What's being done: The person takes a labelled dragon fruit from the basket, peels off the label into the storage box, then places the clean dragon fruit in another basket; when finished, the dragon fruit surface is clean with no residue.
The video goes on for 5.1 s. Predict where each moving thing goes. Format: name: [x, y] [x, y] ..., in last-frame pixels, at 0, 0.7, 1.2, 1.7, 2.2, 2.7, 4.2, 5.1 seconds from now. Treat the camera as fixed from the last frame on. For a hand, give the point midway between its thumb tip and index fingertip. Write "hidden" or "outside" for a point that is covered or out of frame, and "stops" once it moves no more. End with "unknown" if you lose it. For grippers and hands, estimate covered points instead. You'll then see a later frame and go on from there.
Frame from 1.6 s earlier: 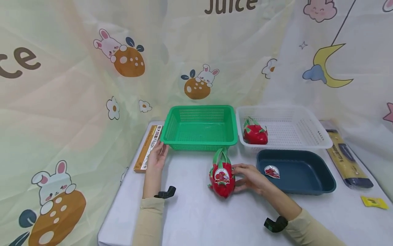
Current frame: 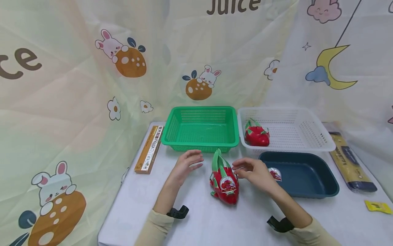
round dragon fruit sticker label: [227, 184] [227, 184] [227, 185] [227, 184] [227, 184] [228, 183] [262, 161] [290, 171]
left hand: [201, 154] [217, 162] [219, 161] [219, 161] [218, 161] [217, 160] [214, 158] [213, 158]
right hand: [236, 170] [233, 175] [234, 177] [232, 178] [232, 177] [233, 176] [268, 154] [291, 162]

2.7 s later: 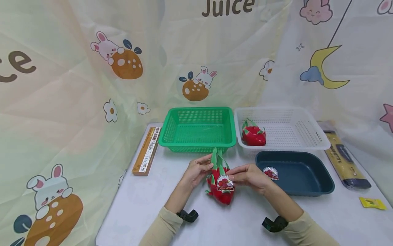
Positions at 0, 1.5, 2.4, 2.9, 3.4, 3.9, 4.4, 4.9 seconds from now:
round dragon fruit sticker label: [225, 183] [258, 160] [286, 170] [290, 174] stops
right hand: [230, 176] [264, 154] [288, 161] [294, 165] [295, 165] [297, 165] [300, 165] [286, 159]

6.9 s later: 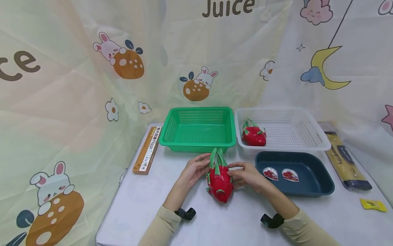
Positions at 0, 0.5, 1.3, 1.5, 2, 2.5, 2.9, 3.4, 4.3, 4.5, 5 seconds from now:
red dragon fruit: [220, 183] [229, 182] [260, 166] [268, 157] [281, 137] [286, 128] [284, 132] [281, 135] [276, 135] stops
left hand: [211, 158] [210, 153] [224, 151] [227, 150] [238, 147] [239, 145] [239, 144] [238, 144] [238, 144] [238, 144] [242, 151]
right hand: [230, 171] [240, 172] [275, 154] [282, 146] [294, 128] [297, 121] [294, 124] [294, 131] [288, 128] [293, 125] [281, 124]

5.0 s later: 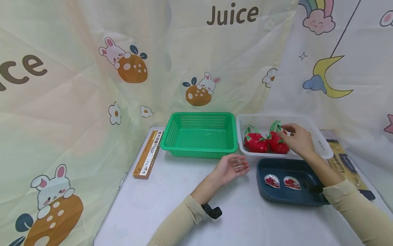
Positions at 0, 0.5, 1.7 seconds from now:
left hand: [244, 156] [221, 144] [185, 140]
right hand: [284, 130] [275, 138] [268, 144]

